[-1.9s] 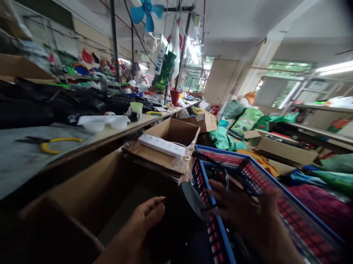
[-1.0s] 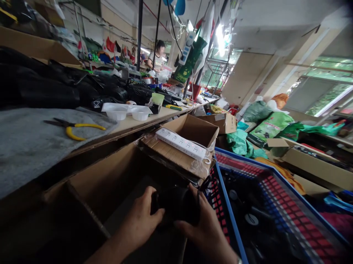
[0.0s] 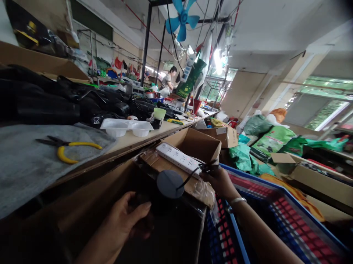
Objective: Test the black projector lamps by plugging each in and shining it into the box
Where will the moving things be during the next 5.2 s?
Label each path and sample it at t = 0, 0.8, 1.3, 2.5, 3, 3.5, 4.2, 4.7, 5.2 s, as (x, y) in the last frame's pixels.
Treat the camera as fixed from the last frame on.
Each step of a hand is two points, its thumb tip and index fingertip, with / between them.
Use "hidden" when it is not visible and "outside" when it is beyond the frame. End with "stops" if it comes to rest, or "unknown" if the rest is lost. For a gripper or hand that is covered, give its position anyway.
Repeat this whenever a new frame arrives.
black projector lamp with cord: (164, 196) (166, 190) (171, 190) (171, 183) (173, 183) stops
left hand: (153, 202)/(143, 199) (157, 192)/(151, 192) (160, 195)/(154, 192) (157, 192)/(150, 187) (157, 192)/(151, 187) (158, 193)/(152, 188) stops
right hand: (201, 174)/(202, 173) (197, 157)/(192, 158) (193, 161)/(192, 158) (189, 162)/(192, 159) stops

